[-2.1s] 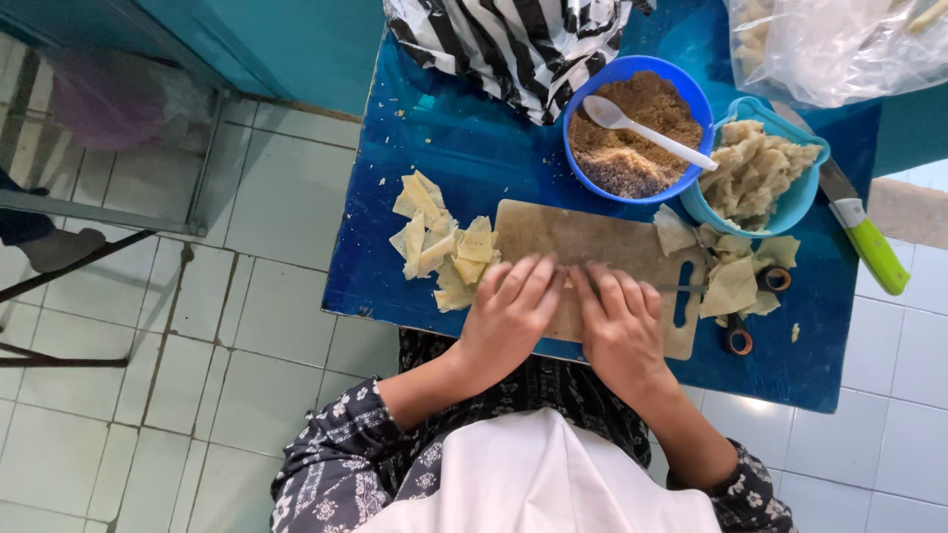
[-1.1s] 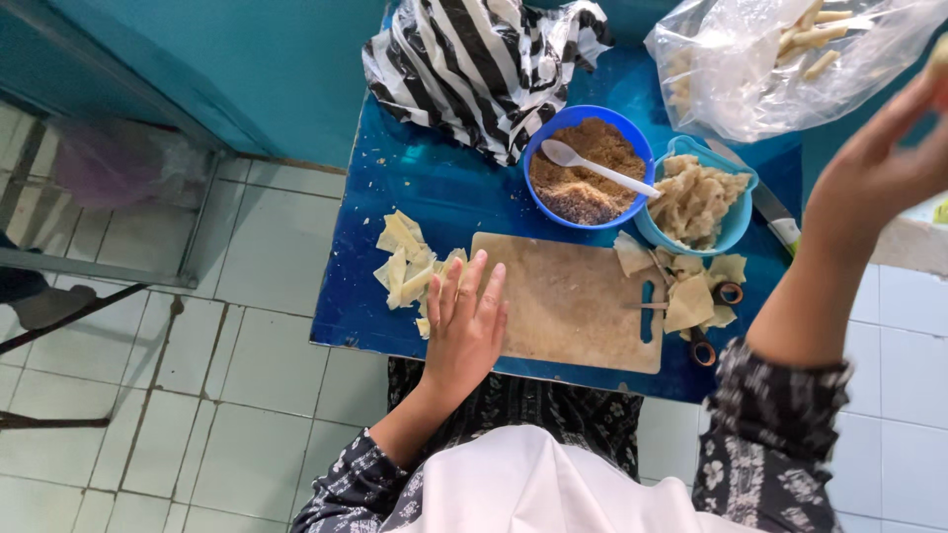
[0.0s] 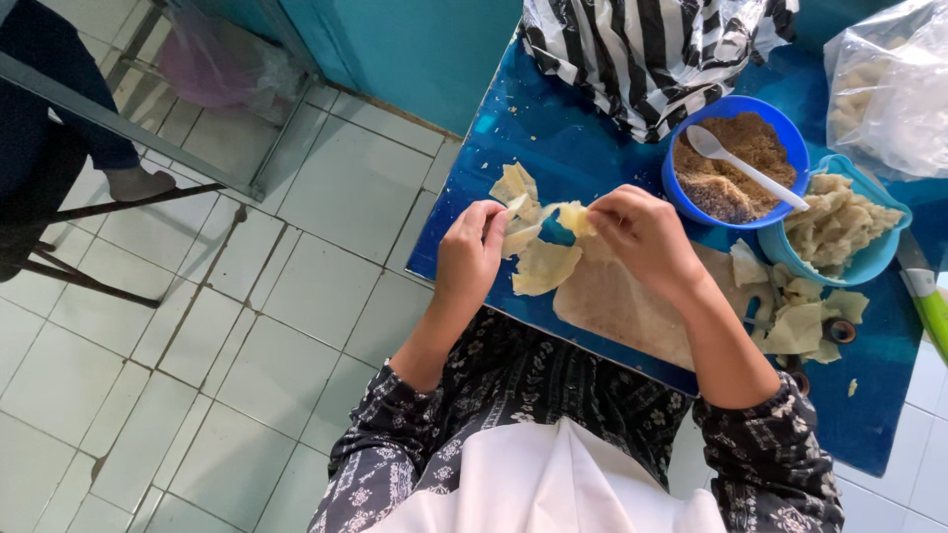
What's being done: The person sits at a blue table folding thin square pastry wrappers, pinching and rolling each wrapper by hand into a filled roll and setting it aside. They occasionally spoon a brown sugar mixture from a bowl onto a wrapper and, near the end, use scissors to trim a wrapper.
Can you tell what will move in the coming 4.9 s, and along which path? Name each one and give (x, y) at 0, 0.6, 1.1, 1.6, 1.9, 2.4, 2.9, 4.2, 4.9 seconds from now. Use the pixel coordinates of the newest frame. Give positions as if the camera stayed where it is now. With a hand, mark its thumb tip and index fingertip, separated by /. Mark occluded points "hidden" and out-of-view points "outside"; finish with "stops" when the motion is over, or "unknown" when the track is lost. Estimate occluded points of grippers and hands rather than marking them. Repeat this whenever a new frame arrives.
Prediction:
pale pastry wrapper: (521, 231) (528, 215) (528, 207) (560, 243) (603, 277) (639, 283) (630, 293) (648, 265) (646, 275)
yellow stack of wrapper pieces: (575, 219) (610, 207) (615, 183) stops
left hand: (504, 213)/(499, 210) (513, 213)/(515, 178) (510, 197)/(516, 183) (530, 224)/(540, 212) (592, 278)/(600, 255) (600, 287)/(612, 274) (601, 316)/(630, 308) (635, 261)/(618, 263) (574, 199)/(568, 193)
right hand: (595, 218)/(593, 210) (641, 190)/(631, 181) (628, 176)/(632, 143) (547, 253)/(553, 216) (619, 276)/(616, 271) (667, 271)/(650, 258) (641, 292)/(649, 261) (662, 260)/(674, 226) (676, 255)/(676, 246)

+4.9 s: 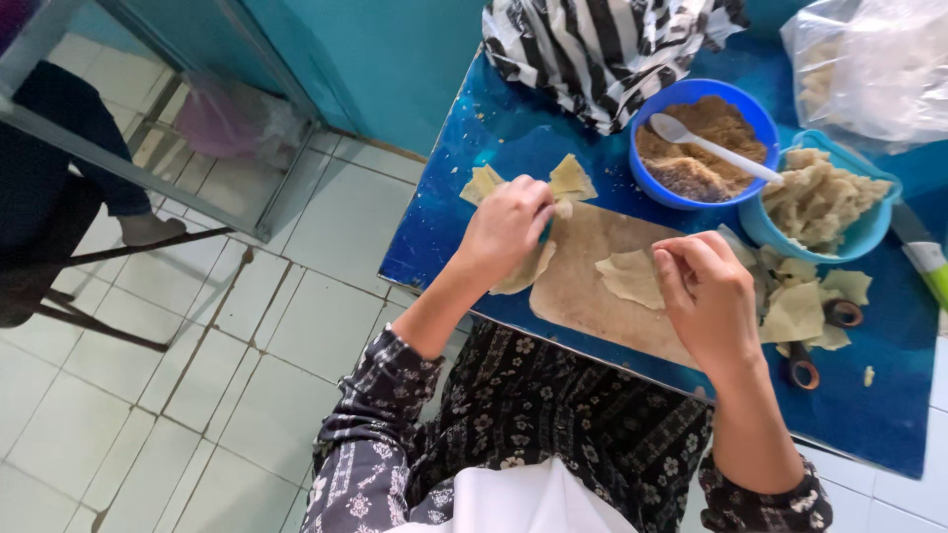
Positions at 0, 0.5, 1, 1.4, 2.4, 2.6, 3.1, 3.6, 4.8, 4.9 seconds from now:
white plastic spoon: (711, 147) (711, 147) (711, 147) (711, 147) (711, 147) (711, 147) (711, 147) (711, 147) (733, 140) (719, 136)
pale pastry wrapper: (631, 277) (625, 278) (619, 279) (623, 281) (631, 307) (633, 308) (627, 317) (629, 318) (618, 309) (619, 307)
small pastry wrapper scrap: (558, 209) (636, 283) (622, 298) (624, 297) (639, 317) (641, 315) (629, 321) (631, 324) (619, 314) (618, 311)
left hand: (555, 208)/(548, 204) (622, 288)/(622, 290) (606, 292)/(592, 292) (600, 307)/(608, 290) (614, 356)/(625, 323) (614, 359)/(622, 325) (603, 318)/(596, 300) (606, 314)/(598, 308) (604, 309)/(595, 297) (602, 311)/(595, 295)
right hand: (658, 253)/(659, 245) (652, 279)/(642, 271) (629, 303)/(641, 295) (641, 335)/(633, 308) (778, 295)/(781, 265) (794, 293)/(799, 274) (674, 341)/(633, 294) (681, 341)/(647, 292) (775, 148)/(772, 142) (757, 144)/(740, 142)

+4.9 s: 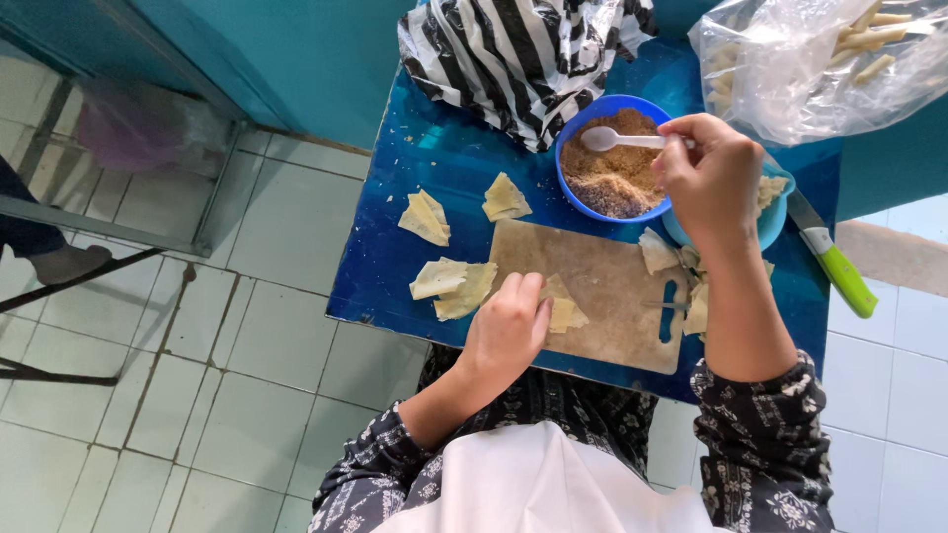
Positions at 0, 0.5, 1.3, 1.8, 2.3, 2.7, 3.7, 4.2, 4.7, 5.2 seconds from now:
white plastic spoon: (637, 141) (631, 151) (603, 315) (586, 332) (654, 138) (628, 157) stops
left hand: (549, 305)/(541, 291) (541, 309)/(540, 283) (523, 304)/(525, 275) (527, 303)/(529, 273) (543, 301)/(543, 284) (545, 319)/(546, 308) (539, 329)/(553, 314) (541, 333)/(544, 320) (535, 326)/(540, 317) (544, 306)/(546, 287)
right hand: (676, 136)/(661, 132) (697, 145)/(678, 145) (662, 331)/(651, 320) (632, 375)/(622, 360) (695, 151)/(703, 150) (611, 301)/(619, 301) (574, 326)/(568, 315) (568, 326)/(576, 322) (567, 320)/(571, 315) (561, 321)/(564, 306)

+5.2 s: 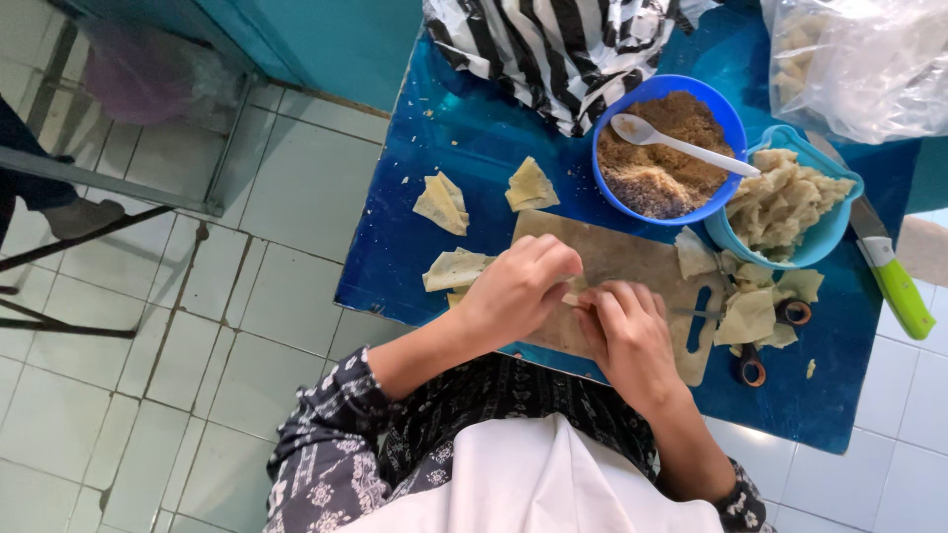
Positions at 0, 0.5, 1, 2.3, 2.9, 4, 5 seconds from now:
cream layered wrapper piece: (453, 269) (453, 269) (453, 269) (463, 269) (473, 256) (591, 315) (673, 280)
left hand: (566, 296)/(570, 277) (556, 330)/(567, 311) (566, 319)/(570, 277) (454, 265)/(446, 251) (471, 255)/(467, 224) (582, 302)/(593, 286) (615, 307)/(618, 270)
right hand: (582, 312)/(587, 298) (583, 322)/(588, 312) (582, 318)/(593, 279) (528, 309)/(517, 288) (503, 255)/(492, 225) (614, 295)/(610, 277) (697, 275)/(681, 268)

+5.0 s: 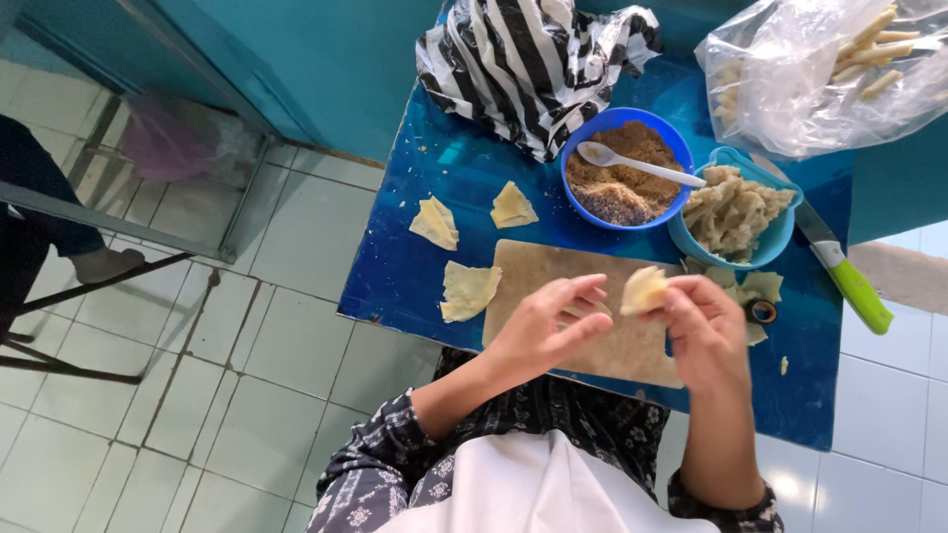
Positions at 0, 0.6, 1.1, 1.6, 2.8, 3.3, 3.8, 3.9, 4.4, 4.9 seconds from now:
cream layered wrapper piece: (644, 290) (591, 320) (608, 341) (598, 356) (593, 369) (585, 362) (588, 375) (586, 376) (559, 360) (571, 376)
left hand: (597, 321)/(598, 288) (575, 322)/(589, 318) (600, 354)/(607, 346) (589, 360)/(595, 354) (581, 374)/(596, 375) (580, 373)/(592, 373) (576, 380)/(584, 378) (573, 380)/(581, 378) (552, 360)/(563, 360) (566, 385)/(566, 370)
right hand: (673, 292)/(658, 286) (619, 323)/(630, 314) (625, 347)/(627, 340) (625, 360)/(621, 338) (609, 371)/(615, 365) (602, 371)/(605, 362) (615, 363)/(606, 365) (621, 362)/(609, 363) (721, 316)/(736, 327) (583, 381)/(582, 372)

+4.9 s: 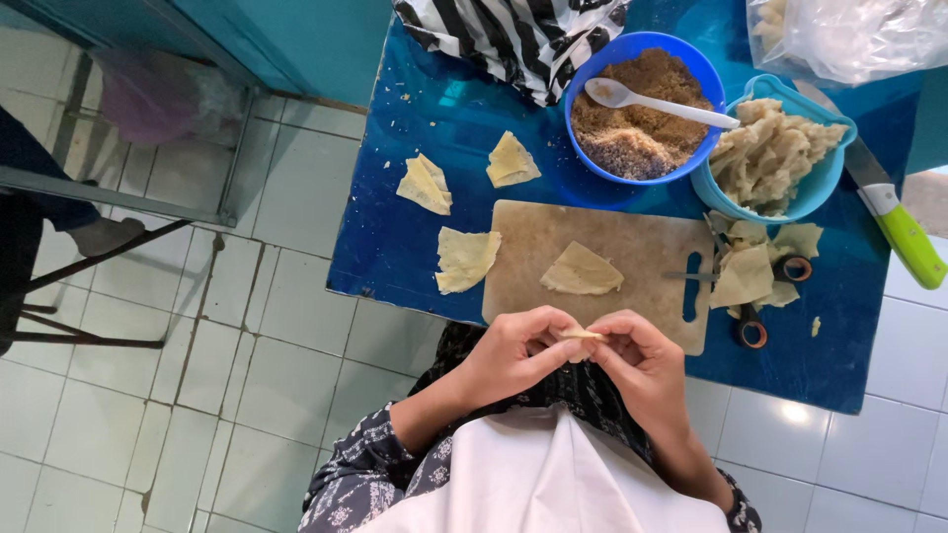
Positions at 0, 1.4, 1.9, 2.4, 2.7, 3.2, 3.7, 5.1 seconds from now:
cream layered wrapper piece: (581, 336) (694, 297) hidden hidden hidden hidden hidden hidden
ragged yellowish pastry wrapper: (465, 259) (465, 259) (465, 259) (465, 259) (465, 259) (465, 259) (465, 259) (479, 236)
square pastry wrapper: (742, 277) (736, 272) (767, 286) (693, 264) (664, 269) (717, 296) (789, 267) (789, 267)
thin pale pastry sheet: hidden hidden hidden hidden hidden (599, 262) (602, 279) (742, 293)
left hand: (575, 348)/(575, 331) (692, 305)/(687, 298) (727, 281)/(731, 251) (662, 289)/(679, 274) (651, 293)/(653, 277) (573, 249)/(582, 240) (589, 280)/(592, 269) (439, 218)/(437, 200)
right hand: (594, 341)/(593, 331) (738, 280)/(742, 267) (810, 286)/(784, 266) (687, 289)/(698, 280) (678, 290)/(680, 279) (762, 300)/(762, 280) (684, 296)/(691, 277) (509, 244)/(513, 234)

